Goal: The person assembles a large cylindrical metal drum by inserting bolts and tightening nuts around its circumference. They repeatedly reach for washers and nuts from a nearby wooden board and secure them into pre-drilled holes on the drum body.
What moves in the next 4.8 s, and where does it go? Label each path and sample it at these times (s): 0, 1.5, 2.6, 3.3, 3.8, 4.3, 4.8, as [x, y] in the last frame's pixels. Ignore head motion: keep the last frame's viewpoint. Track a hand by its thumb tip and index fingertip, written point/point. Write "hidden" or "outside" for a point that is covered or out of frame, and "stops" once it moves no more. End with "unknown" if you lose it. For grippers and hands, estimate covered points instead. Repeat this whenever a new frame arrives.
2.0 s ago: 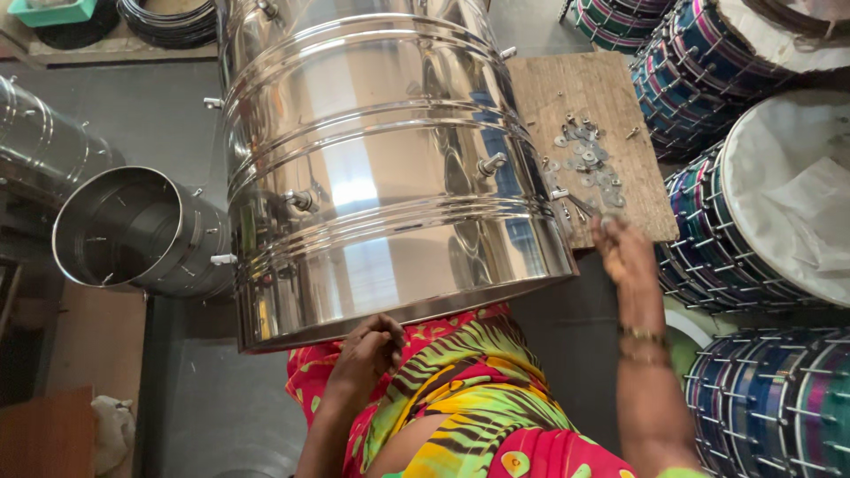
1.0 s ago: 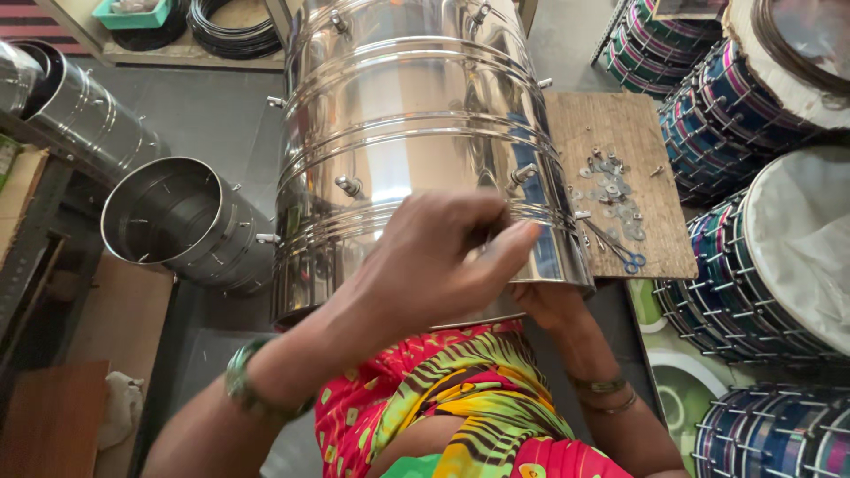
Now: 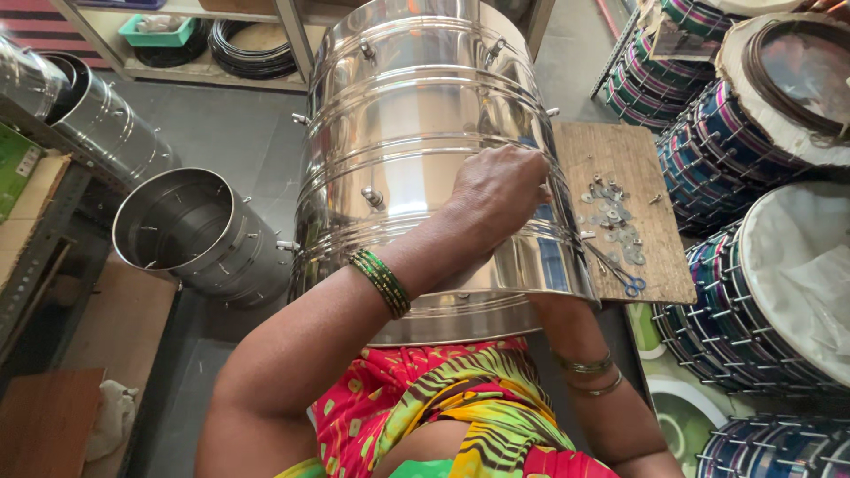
left hand: [545, 194]/[533, 185] [560, 179]/[543, 158] [510, 247]/[504, 230] [510, 250]/[503, 233] [476, 272]/[468, 256] [499, 321]/[500, 292] [544, 205]/[543, 199]

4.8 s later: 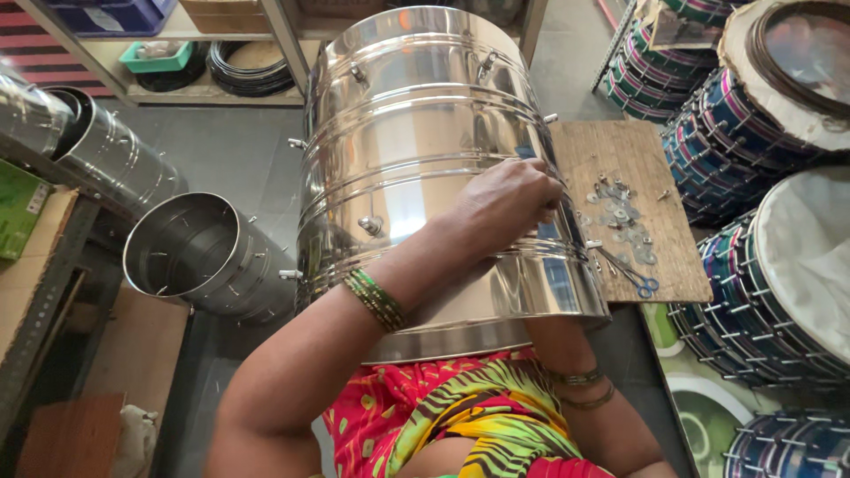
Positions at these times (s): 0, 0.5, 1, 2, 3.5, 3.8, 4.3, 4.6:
large shiny steel drum shell: [432, 179] [427, 185] [428, 194] [410, 195] [420, 194] stops
left hand: [547, 216]/[545, 210] [535, 233]/[534, 225] [508, 249]/[508, 237] [385, 245]/[382, 231] [352, 348]/[339, 336] [427, 344]/[427, 334] [399, 268]/[393, 255] [389, 269]/[383, 256]
right hand: [548, 241]/[530, 223] [550, 256]/[531, 237] [542, 292]/[522, 271] [475, 258]/[461, 241] [463, 245]/[450, 232] stops

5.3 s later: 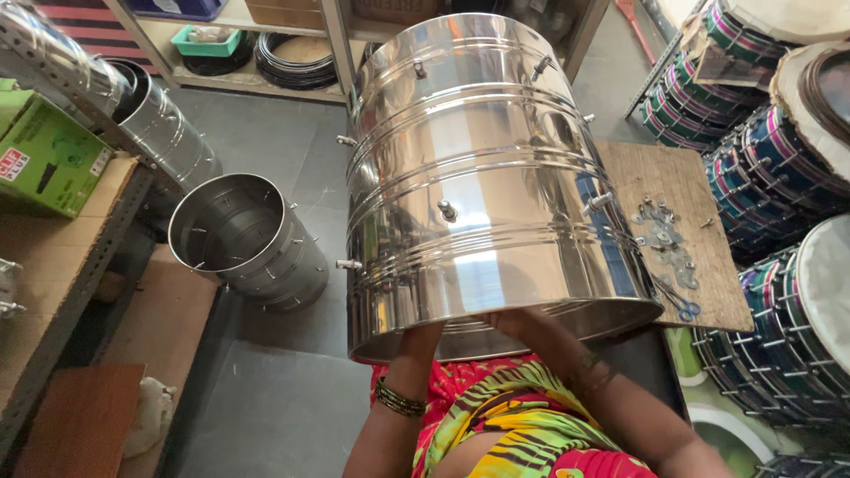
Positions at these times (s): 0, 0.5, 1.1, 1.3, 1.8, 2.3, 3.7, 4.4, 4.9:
large shiny steel drum shell: [479, 183] [482, 185] [481, 184] [478, 181] [477, 182] [489, 184] [498, 173] stops
left hand: [440, 259]/[434, 245] [440, 258]/[433, 246] [442, 255]/[436, 242] [443, 256]/[437, 243] [447, 257]/[441, 244] [488, 377]/[466, 345] [477, 209]/[471, 196] stops
right hand: [479, 280]/[474, 276] [507, 258]/[503, 243] [500, 253]/[494, 236] [497, 254]/[490, 235] [496, 255]/[487, 236] [495, 261]/[486, 240] [496, 277]/[486, 250] [489, 277]/[480, 252] [484, 281]/[479, 252]

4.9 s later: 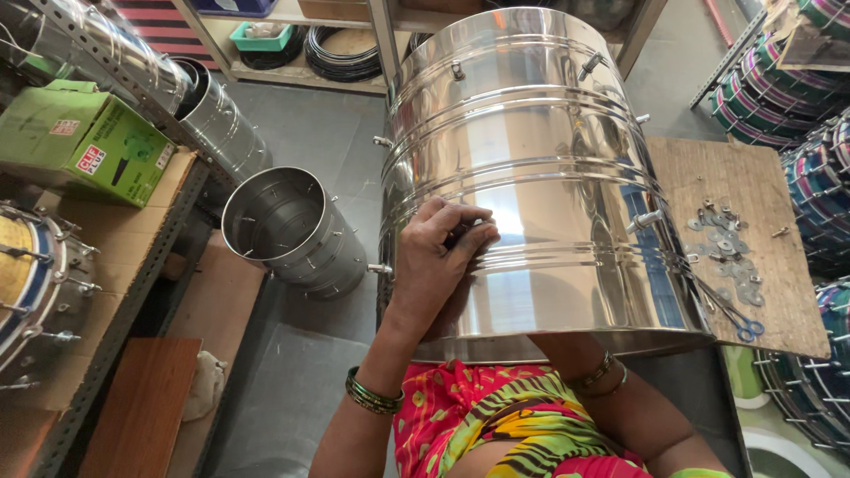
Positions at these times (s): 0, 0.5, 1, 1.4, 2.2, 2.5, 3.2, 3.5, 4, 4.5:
right hand: [506, 292]/[502, 262] [508, 294]/[506, 261] [510, 291]/[505, 263] [508, 294]/[506, 265] [511, 301]/[501, 273] [514, 299]/[503, 273] [508, 300]/[498, 277] [513, 299]/[504, 276] [512, 301]/[504, 277] [525, 297]/[516, 272]

